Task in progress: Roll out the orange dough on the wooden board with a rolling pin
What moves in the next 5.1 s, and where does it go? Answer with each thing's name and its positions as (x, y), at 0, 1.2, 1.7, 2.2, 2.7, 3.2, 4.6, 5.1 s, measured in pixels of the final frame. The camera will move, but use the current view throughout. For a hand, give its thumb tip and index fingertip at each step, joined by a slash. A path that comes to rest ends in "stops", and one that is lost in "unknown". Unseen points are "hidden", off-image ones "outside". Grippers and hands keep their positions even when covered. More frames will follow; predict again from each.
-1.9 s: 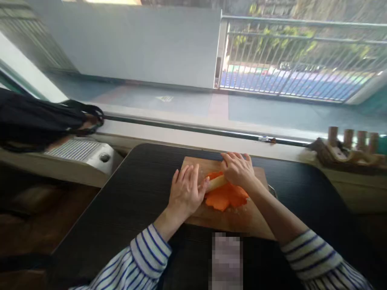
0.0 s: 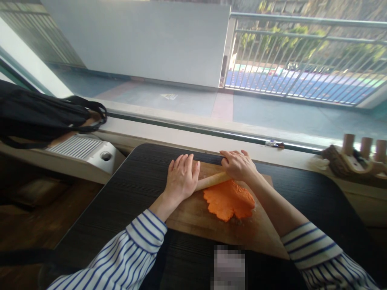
wooden rolling pin: (211, 180) (221, 198) (226, 211) (233, 210) (234, 202) (234, 197) (236, 187) (236, 186)
left hand: (198, 165)/(193, 156) (213, 204)/(206, 182) (213, 222)/(207, 200) (209, 211)/(215, 200) (224, 198)/(216, 178) (228, 183)/(217, 166) (232, 165)/(226, 156) (233, 162)/(227, 155)
right hand: (224, 159)/(219, 155) (241, 192)/(238, 177) (247, 215)/(243, 195) (263, 217)/(256, 205) (258, 196)/(254, 185) (257, 191)/(255, 179) (259, 180)/(256, 170) (260, 178)/(256, 169)

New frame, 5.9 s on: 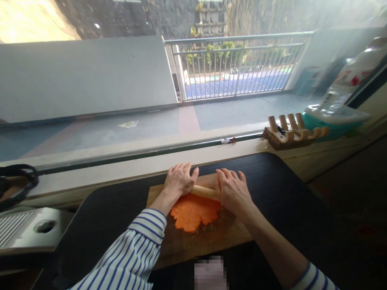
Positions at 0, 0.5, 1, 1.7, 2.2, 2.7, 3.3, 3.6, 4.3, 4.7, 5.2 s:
wooden rolling pin: (204, 192) (205, 189) (206, 189) (193, 211) (192, 212) (184, 222) (186, 224) (188, 227) (182, 215) (185, 216) (190, 222)
left hand: (197, 169)/(192, 164) (201, 164)/(196, 162) (200, 164)/(197, 166) (183, 214)/(182, 197) (177, 226)/(174, 214) (176, 238)/(168, 227) (175, 235)/(172, 213) (182, 241)/(176, 218) (172, 235)/(169, 221) (169, 215)/(161, 201) (178, 232)/(170, 211)
right hand: (219, 179)/(216, 171) (219, 179)/(217, 171) (220, 178)/(218, 173) (216, 212)/(212, 198) (217, 196)/(215, 185) (191, 188)/(191, 181) (189, 188)/(190, 182) (191, 191)/(192, 181) (189, 188)/(185, 176) (194, 190)/(186, 181) (201, 201)/(195, 186)

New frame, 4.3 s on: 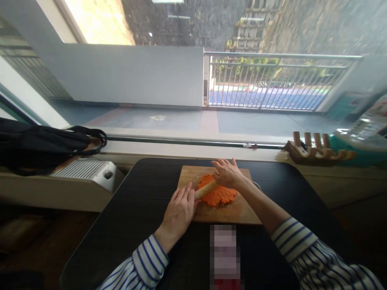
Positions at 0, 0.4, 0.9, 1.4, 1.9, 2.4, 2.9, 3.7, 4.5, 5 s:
wooden rolling pin: (206, 189) (207, 191) (212, 196) (214, 202) (219, 198) (217, 191) (214, 183) (215, 184) (213, 178) (214, 175)
left hand: (199, 199)/(196, 191) (198, 185)/(191, 176) (204, 199)/(197, 184) (208, 208)/(202, 192) (213, 205)/(211, 193) (214, 193)/(208, 179) (205, 171)/(201, 170) (206, 172)/(201, 164) (204, 158)/(200, 160) (204, 153)/(201, 156)
right hand: (214, 171)/(211, 163) (217, 175)/(211, 167) (222, 183)/(218, 172) (228, 194)/(223, 179) (232, 190)/(229, 179) (229, 178)/(226, 171) (227, 168)/(224, 164) (229, 172)/(227, 166) (227, 171)/(226, 165) (228, 167)/(227, 162)

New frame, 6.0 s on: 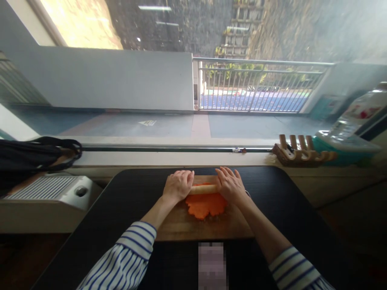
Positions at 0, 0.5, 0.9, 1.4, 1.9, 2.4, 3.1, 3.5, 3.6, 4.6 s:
wooden rolling pin: (204, 189) (207, 203) (210, 213) (216, 201) (213, 193) (212, 187) (212, 182) (212, 183) (212, 185) (198, 206)
left hand: (194, 173)/(191, 179) (199, 207)/(193, 190) (191, 217)/(195, 204) (206, 205)/(208, 197) (209, 191)/(202, 178) (205, 174)/(202, 168) (204, 164)/(203, 167) (203, 167)/(201, 172) (204, 171)/(201, 176) (185, 213)/(187, 203)
right hand: (219, 178)/(216, 170) (223, 203)/(219, 189) (228, 219)/(222, 204) (238, 207)/(231, 198) (225, 185)/(223, 179) (226, 177)/(223, 173) (227, 171)/(225, 173) (226, 173)/(226, 173) (226, 177)/(225, 173) (212, 195)/(212, 186)

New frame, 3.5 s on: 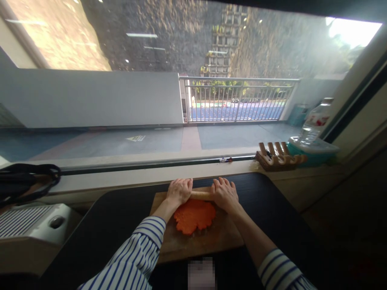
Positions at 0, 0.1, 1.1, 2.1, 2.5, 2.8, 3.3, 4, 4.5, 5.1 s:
wooden rolling pin: (201, 196) (201, 198) (187, 222) (189, 204) (188, 201) (188, 198) (189, 208) (189, 221) (191, 229) (198, 227)
left hand: (191, 180)/(190, 186) (192, 184)/(190, 190) (174, 231)/(176, 220) (177, 195)/(173, 187) (177, 189)/(173, 183) (175, 182)/(172, 181) (179, 203)/(175, 193) (181, 230)/(174, 213) (176, 241)/(174, 225) (178, 238)/(183, 229)
right hand: (214, 184)/(214, 184) (213, 189)/(213, 184) (200, 208)/(200, 199) (199, 187)/(198, 182) (201, 184)/(199, 181) (200, 179)/(200, 178) (201, 194)/(200, 187) (204, 216)/(202, 202) (207, 231)/(204, 214) (219, 226)/(210, 219)

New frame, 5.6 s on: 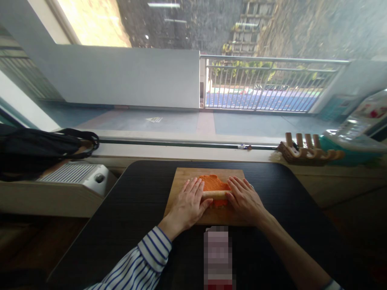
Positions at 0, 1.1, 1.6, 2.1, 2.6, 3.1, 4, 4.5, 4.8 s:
wooden rolling pin: (215, 195) (215, 183) (216, 194) (216, 184) (215, 182) (216, 193) (215, 180) (214, 179) (213, 178)
left hand: (211, 200)/(205, 184) (209, 171)/(202, 164) (210, 190)/(204, 176) (209, 175)/(203, 166) (208, 172)/(203, 167) (210, 191)/(205, 176) (204, 165)/(201, 160) (204, 161)/(201, 165) (205, 159)/(201, 162)
right hand: (227, 193)/(227, 181) (225, 170)/(223, 164) (229, 190)/(228, 179) (227, 173)/(224, 167) (227, 171)/(223, 164) (230, 188)/(228, 179) (226, 167)/(223, 162) stops

